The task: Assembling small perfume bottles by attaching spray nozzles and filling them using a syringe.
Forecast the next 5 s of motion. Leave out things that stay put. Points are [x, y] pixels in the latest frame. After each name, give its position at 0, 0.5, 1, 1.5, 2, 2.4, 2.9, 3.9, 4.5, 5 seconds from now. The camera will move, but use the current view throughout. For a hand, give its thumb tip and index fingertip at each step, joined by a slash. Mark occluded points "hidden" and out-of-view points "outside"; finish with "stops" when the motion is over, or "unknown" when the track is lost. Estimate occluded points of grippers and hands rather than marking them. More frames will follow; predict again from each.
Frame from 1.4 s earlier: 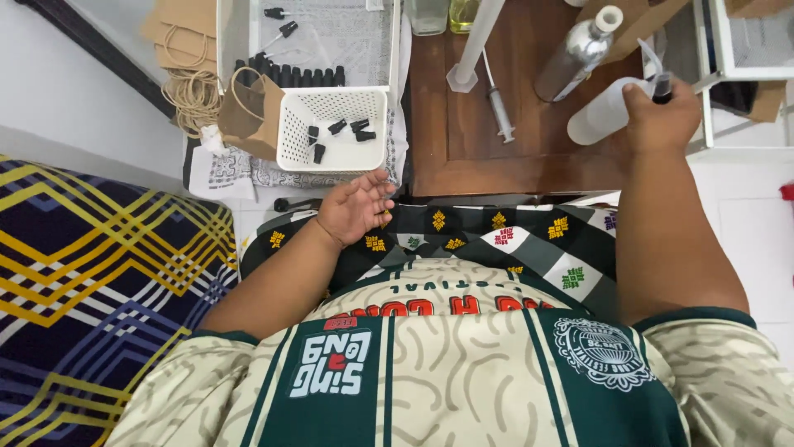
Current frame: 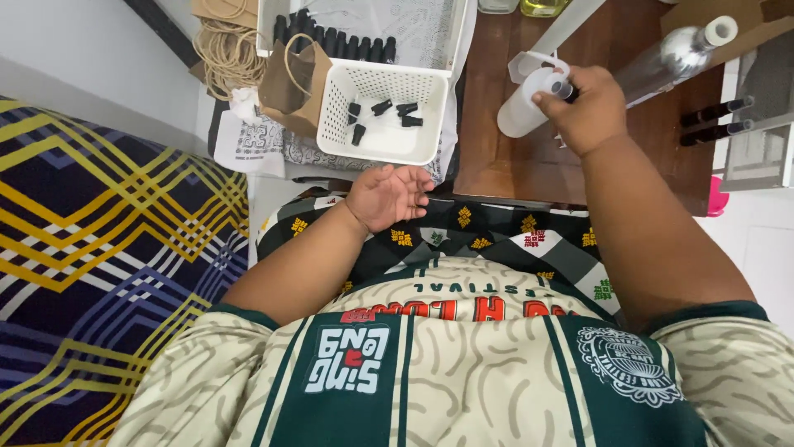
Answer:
small black perfume bottle: [564, 91] [725, 104] [714, 156] [707, 146] [712, 147] [711, 147] [707, 160] [555, 146] [549, 152] [545, 155]
left hand: [391, 170]/[425, 179] [392, 168]/[403, 191] [394, 159]/[408, 182] [398, 159]/[413, 186] [397, 159]/[418, 185] [396, 160]/[423, 184] [395, 160]/[425, 183] [376, 166]/[409, 170] [278, 59]/[290, 58] [288, 53]/[292, 48]
right hand: [539, 97]/[550, 82] [696, 108]/[718, 92] [701, 152]/[717, 145] [691, 147]/[708, 136] [697, 153]/[711, 141] [694, 156]/[709, 141] [701, 172]/[709, 147] [543, 153]/[557, 132] [536, 166]/[559, 152] [529, 166]/[550, 158]

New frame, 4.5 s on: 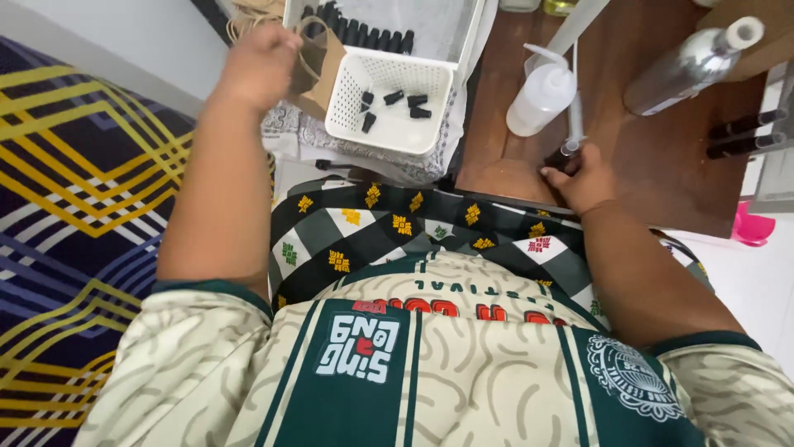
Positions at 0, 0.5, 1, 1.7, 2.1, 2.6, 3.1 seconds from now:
small white spray nozzle: hidden hidden hidden hidden hidden [307, 36] [301, 60]
left hand: [287, 43]/[300, 44] [301, 40]/[309, 37] [309, 67]/[310, 72] [334, 65]/[323, 77] [329, 70]/[317, 70] [309, 43]/[309, 35] [293, 46]/[308, 43]

